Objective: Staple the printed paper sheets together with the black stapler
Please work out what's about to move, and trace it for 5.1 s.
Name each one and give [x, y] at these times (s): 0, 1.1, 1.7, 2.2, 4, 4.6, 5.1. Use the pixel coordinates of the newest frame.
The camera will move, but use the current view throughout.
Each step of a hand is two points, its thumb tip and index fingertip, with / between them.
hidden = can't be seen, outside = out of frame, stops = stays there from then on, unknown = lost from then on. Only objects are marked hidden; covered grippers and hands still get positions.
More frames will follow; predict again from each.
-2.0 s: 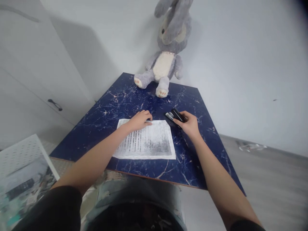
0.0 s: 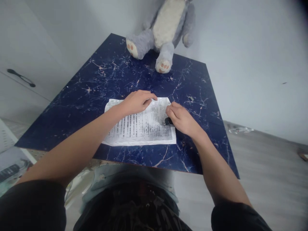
black stapler: [169, 120] [188, 111] [160, 107] [163, 111] [153, 94] [173, 111] [166, 118]
printed paper sheets: [141, 123] [142, 124] [142, 124] [144, 129] [148, 120] [153, 127] [150, 126]
left hand: [150, 101]/[157, 101] [151, 106]/[156, 104] [151, 90]/[155, 93] [149, 85]/[151, 90] unknown
right hand: [166, 109]/[170, 119] [188, 113]/[188, 110] [160, 112]/[163, 109] [168, 117]/[163, 110] [158, 95]/[156, 92] [170, 115]/[174, 113] [176, 123]/[165, 113]

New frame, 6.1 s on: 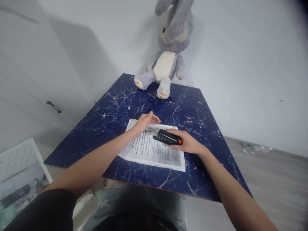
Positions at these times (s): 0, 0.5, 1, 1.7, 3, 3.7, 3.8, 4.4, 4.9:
black stapler: [168, 138] [168, 126] [168, 126] [168, 137] [168, 137] [165, 136] [165, 136] [167, 134] [170, 131]
small silver strip of staples: [129, 108] [129, 108] [129, 108] [129, 108] hidden hidden hidden [154, 123] hidden
small silver strip of staples: hidden hidden hidden [154, 113] hidden [184, 115] stops
left hand: [153, 109]/[159, 119] [151, 110]/[161, 118] [153, 113]/[161, 119] [153, 112]/[154, 109] [133, 107]/[133, 103] [142, 108]/[146, 107] [150, 111]/[153, 111] [160, 129]/[158, 126] [161, 130]/[161, 128]
right hand: [171, 146]/[164, 132] [177, 134]/[169, 129] [175, 135]/[165, 131] [169, 141]/[166, 131] [183, 124]/[183, 115] [166, 142]/[162, 129] [165, 141]/[161, 131] [168, 137]/[166, 131] [171, 133]/[170, 128]

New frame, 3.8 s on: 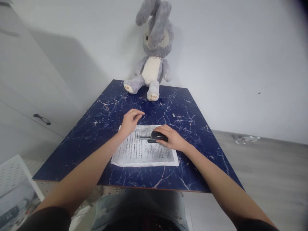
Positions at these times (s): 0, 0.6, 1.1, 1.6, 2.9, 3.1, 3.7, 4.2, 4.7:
black stapler: [158, 137] [160, 135] [162, 132] [162, 131] [160, 138] [166, 132] [183, 134] [185, 138] [184, 141]
printed paper sheets: [145, 146] [145, 146] [145, 146] [145, 146] [145, 146] [145, 146] [143, 141] [145, 136] [144, 139]
left hand: [141, 115]/[144, 115] [151, 131]/[149, 128] [152, 132]/[152, 130] [152, 132]/[152, 131] [154, 145]/[155, 133] [151, 127]/[152, 125] [145, 125]/[146, 123] [145, 121]/[144, 119] [144, 122]/[144, 121]
right hand: [157, 142]/[152, 133] [159, 138]/[157, 132] [162, 134]/[161, 129] [162, 134]/[160, 129] [156, 143]/[154, 136] [164, 135]/[164, 129] [180, 137]/[179, 132] [181, 141]/[182, 139] [180, 144]/[178, 141]

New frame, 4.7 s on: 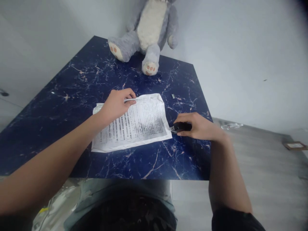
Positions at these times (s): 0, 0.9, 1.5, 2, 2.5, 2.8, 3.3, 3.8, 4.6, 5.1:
black stapler: [181, 127] [184, 111] [151, 136] [200, 118] [157, 101] [130, 91] [149, 114] [172, 113] [177, 118] [176, 114]
printed paper sheets: [132, 124] [133, 128] [137, 137] [187, 128] [149, 115] [122, 106] [137, 117] [136, 127] [130, 121] [129, 118]
small silver strip of staples: [173, 96] [173, 96] [173, 96] [173, 96] [145, 91] [129, 88] [105, 83] stops
left hand: [135, 102]/[135, 100] [137, 109]/[139, 108] [131, 94]/[133, 94] [127, 91]/[127, 93] [117, 83]/[119, 87] [85, 70]/[89, 75] [126, 100]/[127, 96] [136, 107]/[139, 107] [131, 100]/[135, 99] [130, 96]/[134, 96]
right hand: [178, 133]/[175, 128] [181, 117]/[185, 116] [156, 141]/[155, 137] [204, 119]/[197, 118] unknown

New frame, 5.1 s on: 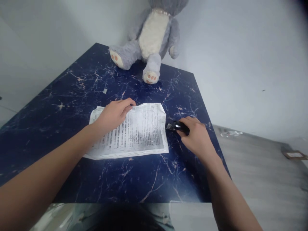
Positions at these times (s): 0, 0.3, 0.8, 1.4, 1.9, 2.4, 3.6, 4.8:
black stapler: [178, 127] [176, 127] [174, 133] [169, 133] [165, 131] [162, 128] [178, 123] [157, 121]
printed paper sheets: [128, 131] [126, 132] [125, 129] [122, 132] [123, 134] [122, 133] [129, 130] [134, 140]
left hand: [130, 107]/[134, 106] [129, 107]/[133, 106] [127, 104]/[131, 104] [123, 104]/[127, 105] [123, 106]/[126, 107] [124, 106]/[127, 105] [131, 111]/[132, 107] [138, 120]/[143, 114]
right hand: [183, 131]/[178, 129] [181, 131]/[175, 128] [175, 137]/[173, 134] [164, 135]/[170, 137] [163, 132]/[163, 130] [162, 132]/[165, 132] [179, 129]/[177, 122] [157, 126]/[158, 118]

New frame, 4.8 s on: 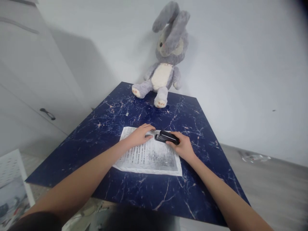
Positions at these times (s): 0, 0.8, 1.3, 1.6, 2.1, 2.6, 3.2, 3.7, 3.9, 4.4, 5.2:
left hand: [152, 136]/[156, 131] [150, 132]/[154, 132] [149, 132]/[151, 130] [148, 133]/[150, 133] [148, 131]/[150, 132] [148, 132]/[150, 132] [144, 127]/[149, 129] [149, 133]/[150, 132] [149, 134]/[151, 133] stops

